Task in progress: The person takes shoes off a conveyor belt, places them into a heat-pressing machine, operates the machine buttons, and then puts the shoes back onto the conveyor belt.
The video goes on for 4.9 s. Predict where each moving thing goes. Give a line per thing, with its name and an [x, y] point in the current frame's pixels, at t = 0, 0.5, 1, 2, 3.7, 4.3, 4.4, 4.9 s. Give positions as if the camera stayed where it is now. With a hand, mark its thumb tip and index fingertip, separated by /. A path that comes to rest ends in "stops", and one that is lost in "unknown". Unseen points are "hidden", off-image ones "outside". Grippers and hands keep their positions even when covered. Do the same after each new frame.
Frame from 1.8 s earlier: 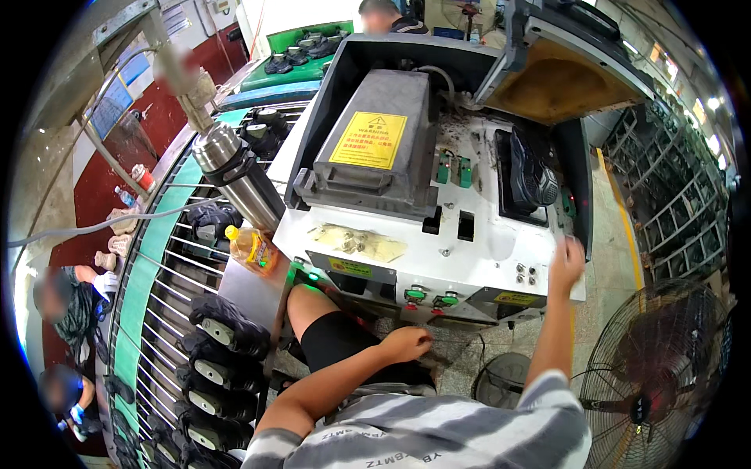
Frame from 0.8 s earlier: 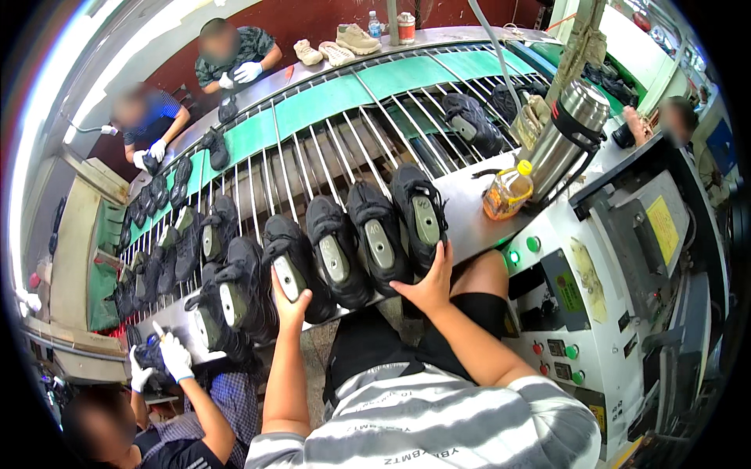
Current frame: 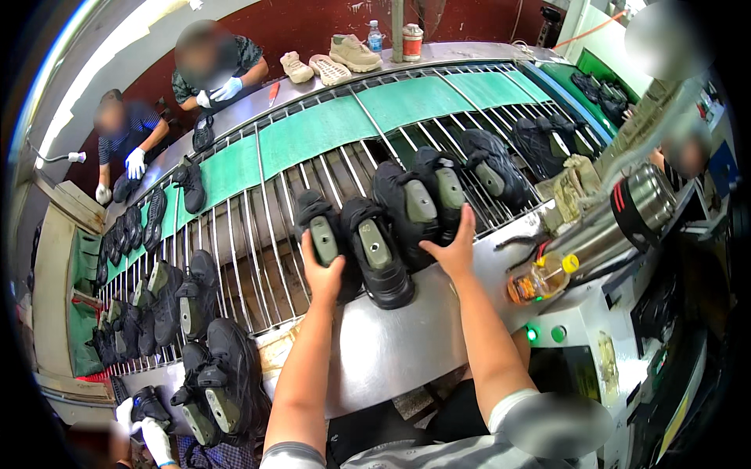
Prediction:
black shoe on green last: [325, 240] [323, 226] [341, 219] stops
black shoe on green last: [375, 252] [377, 224] [366, 207] [381, 200] stops
black shoe on green last: [408, 213] [430, 193] stops
black shoe on green last: [444, 190] [469, 184] stops
black shoe on green last: [199, 396] [199, 396] [199, 396] [253, 379] [253, 267] stops
black shoe on green last: [235, 378] [235, 378] [235, 378] [287, 353] [304, 252] stops
black shoe on green last: hidden hidden hidden hidden [238, 360] [314, 410] [344, 412] [368, 374]
black shoe on green last: hidden hidden hidden hidden hidden [658, 311] [654, 312] [685, 316]
left hand: [338, 259]/[308, 231] [339, 239]/[310, 214] [266, 344]/[243, 328] [258, 419]/[232, 386] [242, 323]/[229, 302] [327, 399]/[317, 370] [373, 381]/[357, 350] [438, 329]/[428, 317]
right hand: [422, 244]/[467, 205] [372, 269]/[407, 233] [384, 264]/[398, 239] [282, 406]/[284, 380] [464, 384]/[465, 381] [665, 294]/[690, 298] [663, 290]/[683, 294] [653, 327]/[677, 343]

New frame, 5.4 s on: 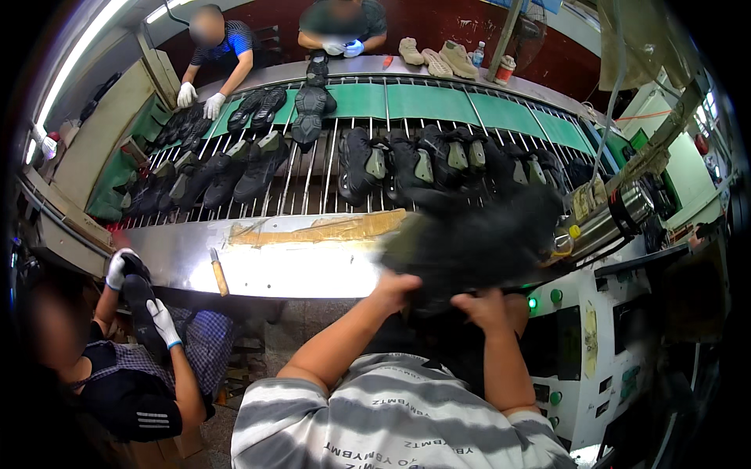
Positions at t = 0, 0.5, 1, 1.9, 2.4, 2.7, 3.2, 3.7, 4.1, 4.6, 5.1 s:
black shoe on green last: [443, 252] [443, 255] [456, 265] [635, 317] [649, 320] [649, 320] hidden hidden hidden hidden hidden
black shoe on green last: [469, 249] [279, 232] [320, 161] [328, 165] stops
black shoe on green last: hidden hidden hidden [631, 428] [631, 428] [636, 424] [648, 435] [609, 376] [332, 203] [290, 213] [299, 179]
black shoe on green last: [306, 128] [306, 128] [306, 128] [306, 128] [306, 128] [306, 128] [306, 128] [306, 128] [306, 128] [322, 132] [356, 89]
left hand: [414, 280]/[429, 242] [279, 263]/[263, 255] [325, 186]/[303, 179] [360, 246]/[357, 248] [517, 279]/[515, 278] [513, 278]/[519, 290] [406, 281]/[414, 279] [473, 351]/[490, 326] [304, 259]/[299, 232] [299, 245]/[267, 230] [306, 207]/[278, 194]
right hand: [451, 298]/[463, 267] [449, 277]/[470, 271] [470, 287]/[478, 268] [642, 308]/[653, 320] [623, 356]/[634, 356] [628, 423]/[641, 432] [631, 433]/[630, 453] [584, 384]/[596, 371] [363, 236]/[362, 212] [302, 125]/[331, 102] [355, 79]/[372, 70]

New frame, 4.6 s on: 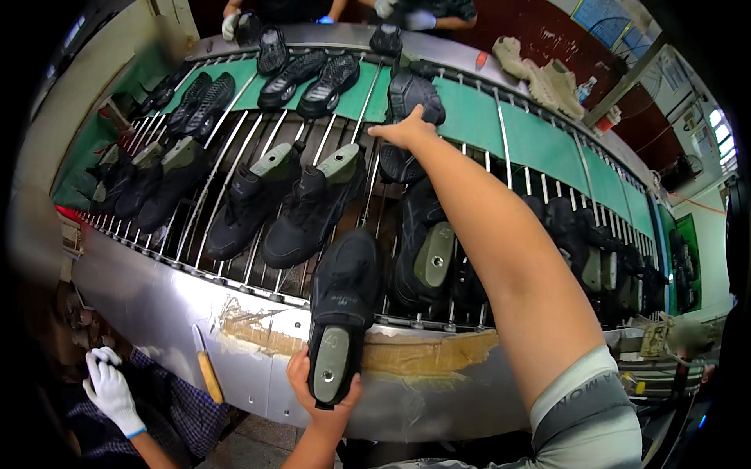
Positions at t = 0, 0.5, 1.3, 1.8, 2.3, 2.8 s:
black shoe on green last: [341, 314] [362, 249] hidden hidden hidden hidden
black shoe on green last: [401, 152] [498, 119] hidden outside stops
left hand: [355, 377]/[306, 359] [369, 305]/[323, 280] [445, 311]/[437, 300] [522, 419]/[521, 416] outside unknown
right hand: [373, 134]/[424, 106] [519, 110]/[523, 92] unknown

